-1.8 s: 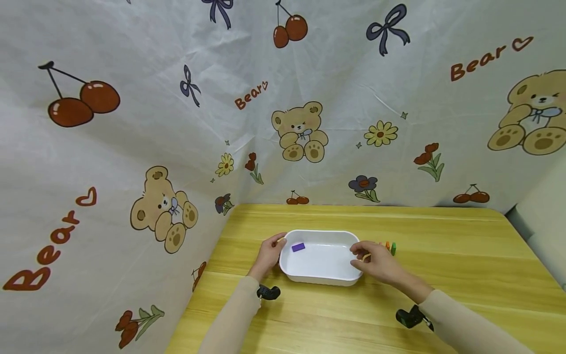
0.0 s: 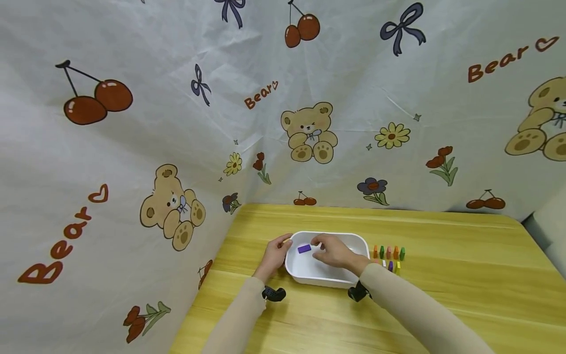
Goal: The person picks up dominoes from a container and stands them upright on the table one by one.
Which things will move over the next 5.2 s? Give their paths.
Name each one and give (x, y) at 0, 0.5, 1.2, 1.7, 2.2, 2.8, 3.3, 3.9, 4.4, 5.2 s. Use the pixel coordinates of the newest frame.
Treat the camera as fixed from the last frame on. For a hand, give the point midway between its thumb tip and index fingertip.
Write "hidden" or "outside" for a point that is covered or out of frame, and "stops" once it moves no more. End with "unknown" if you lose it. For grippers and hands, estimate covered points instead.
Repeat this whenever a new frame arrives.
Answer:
purple domino: (304, 249) (304, 249) (304, 249) (303, 255) (302, 254) (305, 253) (307, 249) (310, 252) (320, 254) (344, 252)
right hand: (316, 251) (310, 252) (307, 253) (306, 259) (305, 258) (310, 256) (311, 253) (313, 254) (323, 259) (346, 256)

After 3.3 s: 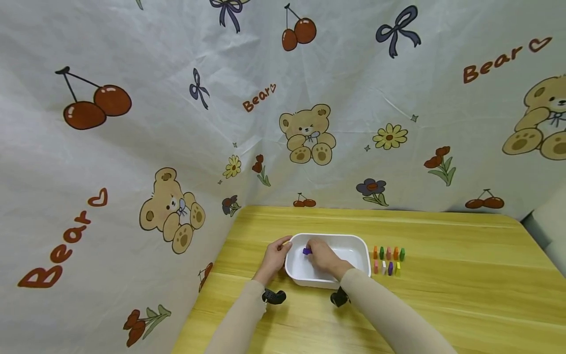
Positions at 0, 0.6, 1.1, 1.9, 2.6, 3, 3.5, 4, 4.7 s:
purple domino: (307, 251) (309, 253) (319, 255) (343, 253) (373, 253) (389, 254) (401, 255) (407, 259) (405, 265)
right hand: (311, 255) (312, 255) (323, 260) (345, 257) (376, 257) (391, 257) (403, 259) (410, 262) (410, 269)

